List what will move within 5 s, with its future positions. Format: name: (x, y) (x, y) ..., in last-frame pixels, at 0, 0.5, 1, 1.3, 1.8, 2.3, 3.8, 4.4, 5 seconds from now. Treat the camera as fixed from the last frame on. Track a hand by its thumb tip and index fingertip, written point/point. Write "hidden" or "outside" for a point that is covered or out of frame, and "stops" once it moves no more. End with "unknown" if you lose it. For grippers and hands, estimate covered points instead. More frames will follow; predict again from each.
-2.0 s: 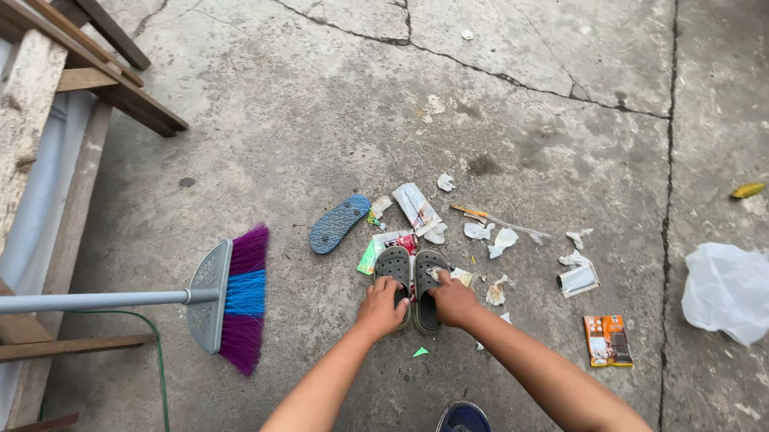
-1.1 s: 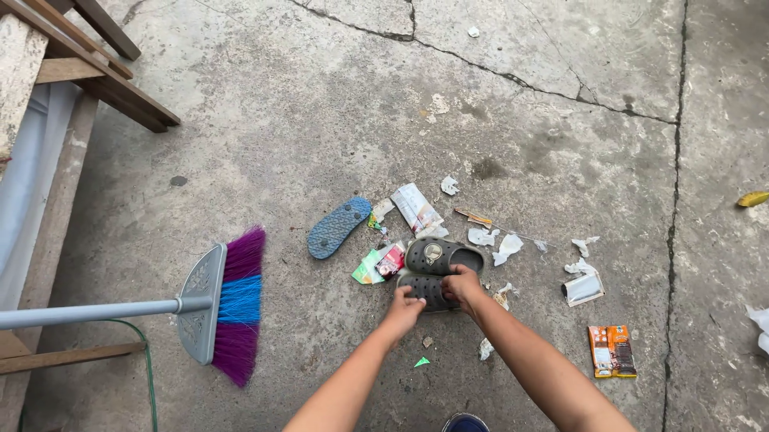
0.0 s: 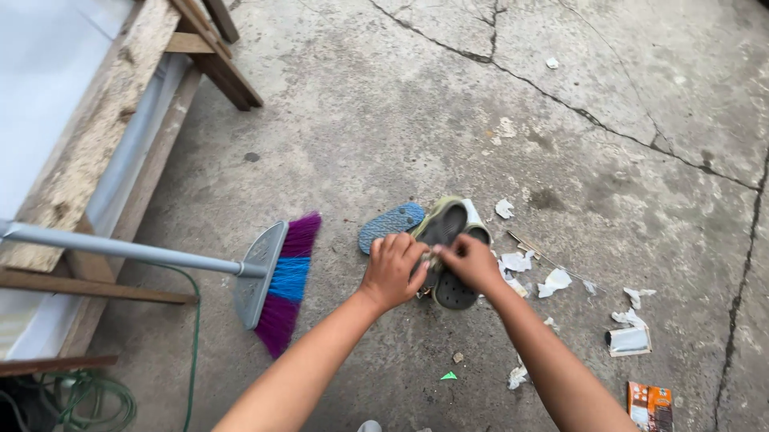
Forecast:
pair of gray clogs: (452, 250) (399, 278) (418, 285) (427, 306) (263, 341) outside outside stops
gray broom with purple and blue bristles: (210, 264) (210, 264) (210, 264) (210, 264) (210, 264) (210, 264) (210, 264) (153, 133) outside
left hand: (427, 264)/(426, 249) (395, 313)/(391, 278) (422, 300)/(410, 271) (420, 297)/(414, 288) (227, 334)/(226, 331) outside outside outside outside
right hand: (436, 252)/(455, 259) (403, 299)/(397, 299) (455, 267)/(426, 243) (453, 249)/(458, 247) (255, 281)/(247, 278) outside (89, 340)/(61, 347) (214, 222)/(193, 217) unknown

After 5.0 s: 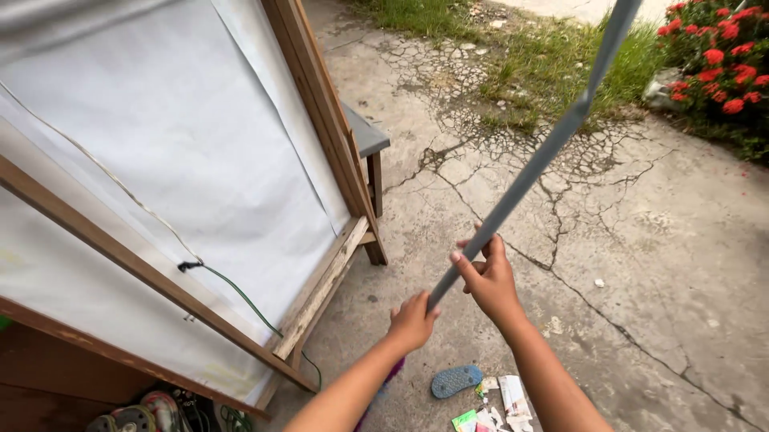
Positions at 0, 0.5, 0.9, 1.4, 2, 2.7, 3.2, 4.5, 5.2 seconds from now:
gray broom with purple and blue bristles: (505, 210) (456, 245) (408, 358) (460, 327) (534, 341) outside (544, 318) outside (639, 391)
blue flip-flop: (457, 380) (457, 380) (457, 380) (542, 222) (542, 270) stops
pile of paper scraps and wrappers: (502, 408) (502, 408) (502, 408) (502, 408) (502, 408) (502, 408) (502, 408) (502, 408) (553, 312)
left hand: (437, 309)/(430, 298) (570, 143)/(532, 64) (513, 222)/(497, 226) (583, 198)/(569, 188) (726, 165)/(673, 150) (738, 384)/(690, 409) outside outside outside
right hand: (454, 261)/(475, 230) (411, 295)/(413, 301) (381, 373)/(389, 359) (456, 272)/(454, 270) outside/(616, 420) outside (604, 376)/(619, 397) outside (725, 350)/(688, 346)

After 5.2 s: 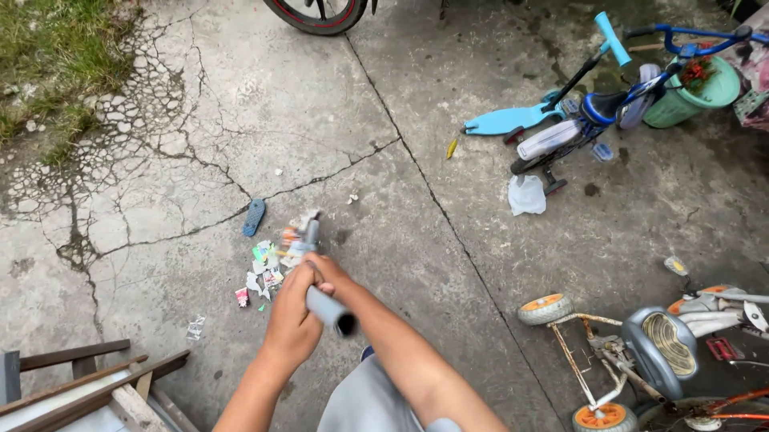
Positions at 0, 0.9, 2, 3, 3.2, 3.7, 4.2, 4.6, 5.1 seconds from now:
gray broom with purple and blue bristles: (317, 298) (516, 252) (566, 157) (510, 154) (521, 129) (656, 154) (761, 195) outside (762, 207)
pile of paper scraps and wrappers: (274, 262) (293, 245) (293, 245) (293, 245) (293, 245) hidden hidden hidden hidden
orange snack wrapper: (291, 236) (258, 225) (258, 225) (258, 225) hidden hidden hidden hidden hidden
white plastic bag: (526, 196) (526, 196) (729, 114) (514, 130) (535, 128) (535, 128) hidden hidden hidden
white tricycle with gray seat: (661, 348) (661, 348) (661, 348) (661, 348) (661, 348) (661, 348) (686, 300) (700, 288) (691, 287)
left hand: (323, 285)/(315, 286) (517, 245)/(512, 248) (596, 108)/(586, 132) (588, 148)/(570, 120) (573, 148)/(566, 125) (648, 172)/(648, 162) (745, 205)/(750, 197) outside (748, 213)/(751, 207)
right hand: (305, 254)/(299, 263) (518, 259)/(524, 251) (547, 179)/(553, 177) (447, 181)/(444, 172) (463, 171)/(461, 164) (589, 215)/(589, 214) (687, 306)/(684, 309) (738, 320)/(732, 321) (761, 331)/(763, 338)

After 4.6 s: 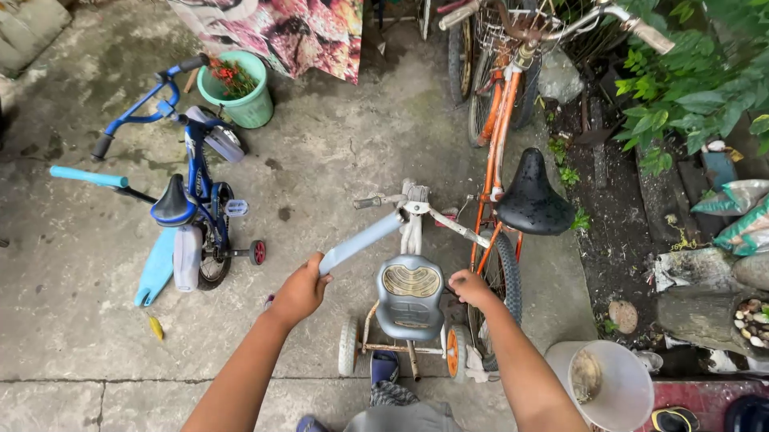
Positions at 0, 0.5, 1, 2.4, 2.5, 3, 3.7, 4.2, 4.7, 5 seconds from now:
gray broom with purple and blue bristles: (330, 260) (351, 227) (370, 202) (342, 230) (340, 230) (341, 214) (333, 188) (337, 167) (325, 142) (322, 134)
white tricycle with gray seat: (411, 286) (408, 289) (403, 266) (390, 287) (389, 287) (391, 281) (385, 258) (392, 233) (388, 213) (389, 193)
left hand: (329, 276)/(322, 264) (350, 243)/(347, 236) (364, 219)/(363, 209) (338, 247)/(327, 253) (338, 244)/(326, 250) (338, 232)/(331, 230) (335, 203)/(328, 196) (339, 178)/(330, 164) (332, 151)/(322, 152) (327, 147)/(325, 140)
right hand: (450, 282)/(451, 280) (468, 267)/(476, 262) (467, 247)/(477, 232) (413, 351)/(439, 331) (417, 351)/(442, 341) (416, 342)/(436, 332) (403, 312)/(425, 307) (415, 282)/(421, 278) (405, 255)/(411, 252) (403, 231)/(410, 229)

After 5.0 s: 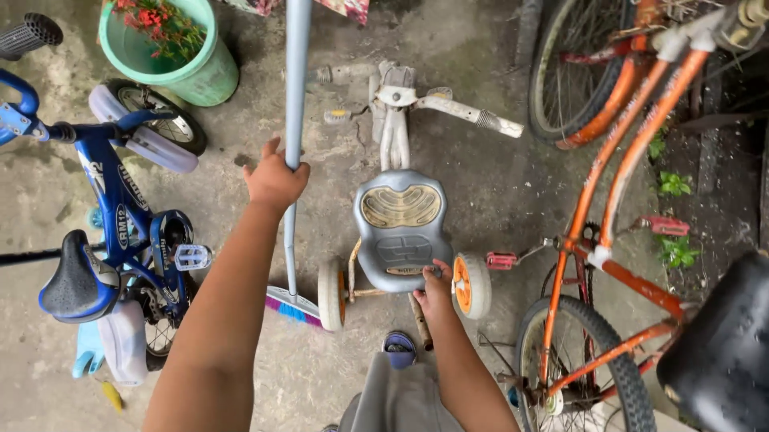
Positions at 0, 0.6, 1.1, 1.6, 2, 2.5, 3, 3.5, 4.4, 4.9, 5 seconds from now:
gray broom with purple and blue bristles: (293, 150) (264, 167) (262, 169) (261, 194) (215, 234) (29, 332) outside (38, 363) (31, 408) outside outside
white tricycle with gray seat: (400, 205) (398, 138) (390, 104) (372, 79) stops
blue child's bicycle with training wheels: (120, 222) (120, 222) (120, 222) (120, 222) (120, 222) (120, 222) (120, 222) (98, 243) (93, 277) (116, 286) (115, 285)
left hand: (305, 172)/(301, 157) (278, 176)/(281, 169) (272, 178)/(276, 170) (270, 205)/(272, 199) (229, 259)/(231, 253) (80, 352)/(88, 350) outside (40, 396)/(23, 389) (49, 422)/(44, 418) outside outside
right hand: (425, 267)/(434, 261) (422, 186)/(437, 174) (413, 182)/(418, 173) (403, 172)/(427, 150) (374, 217)/(389, 187) (287, 214)/(294, 198) (116, 146)/(113, 128) (110, 129)/(92, 90) (133, 177)/(166, 170) (169, 247)/(197, 243) (170, 248)/(197, 244)

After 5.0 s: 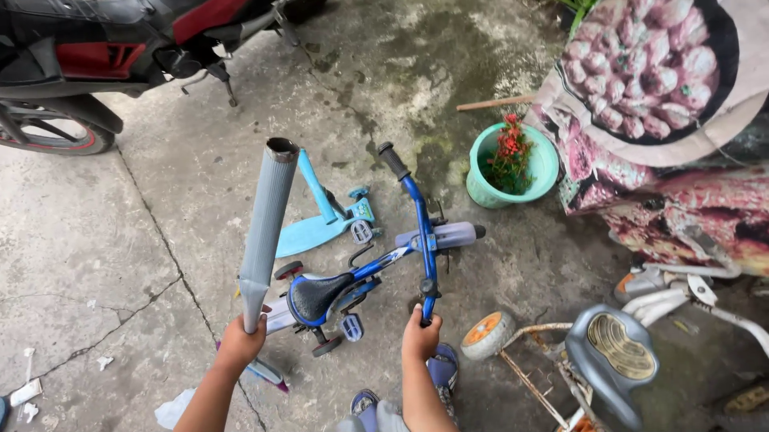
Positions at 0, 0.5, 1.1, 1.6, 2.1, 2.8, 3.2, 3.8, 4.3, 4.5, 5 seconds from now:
gray broom with purple and blue bristles: (252, 306) (258, 318) (307, 314) (347, 328) (392, 282) (403, 267) (396, 263) (302, 247) (244, 232) (249, 228) (253, 226)
blue child's bicycle with training wheels: (367, 270) (408, 270) (490, 273) (535, 259) (558, 254) (571, 264) (569, 266) (558, 271) stops
light blue kick scooter: (310, 233) (310, 233) (310, 233) (310, 233) (310, 233) (310, 233) (310, 233) (310, 233) (310, 228) (311, 228) (363, 230)
left hand: (264, 318)/(267, 312) (270, 327)/(263, 319) (319, 323)/(321, 316) (355, 334)/(346, 330) (384, 298)/(379, 279) (390, 285)/(389, 267) (386, 282)/(383, 265) (328, 271)/(326, 264) (286, 261)/(285, 252) stops
right hand: (418, 305)/(426, 314) (455, 310)/(454, 321) (611, 324)/(616, 336) (681, 296)/(706, 290) (483, 298)/(478, 284) (508, 302)/(505, 298) (511, 315)/(509, 311) (457, 283)/(452, 273) (336, 226)/(353, 207) (340, 219)/(351, 215) (429, 215)/(438, 209)

